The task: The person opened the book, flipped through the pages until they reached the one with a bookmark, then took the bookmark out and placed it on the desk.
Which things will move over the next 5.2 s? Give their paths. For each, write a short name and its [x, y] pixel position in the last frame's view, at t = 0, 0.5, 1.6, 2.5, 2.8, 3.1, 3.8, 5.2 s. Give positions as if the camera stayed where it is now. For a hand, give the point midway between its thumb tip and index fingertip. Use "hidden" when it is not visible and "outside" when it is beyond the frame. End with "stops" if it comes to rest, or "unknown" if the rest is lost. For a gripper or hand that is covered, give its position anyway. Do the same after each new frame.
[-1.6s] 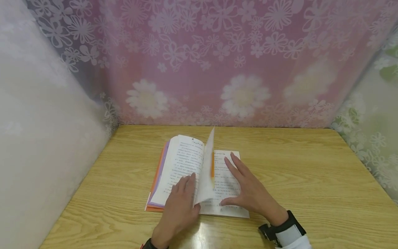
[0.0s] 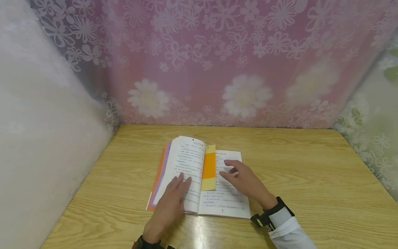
yellow and orange bookmark: [210, 167] [208, 167] [233, 161] [266, 169] stops
right hand: [224, 167] [216, 164] [244, 161] [275, 170] [275, 170] [272, 169] [261, 167] unknown

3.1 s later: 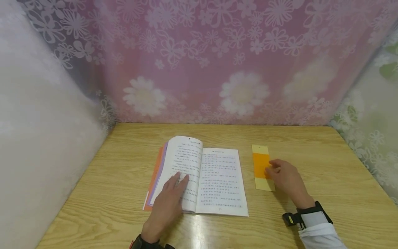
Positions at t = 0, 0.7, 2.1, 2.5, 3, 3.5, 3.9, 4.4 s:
orange paperback book: [199, 177] [199, 176] [201, 176] [201, 176] [201, 176] [201, 176] [205, 175] [221, 177]
left hand: [186, 185] [181, 184] [189, 181] [178, 179] [161, 172] [153, 173] [164, 165] [212, 172]
right hand: [270, 167] [259, 166] unknown

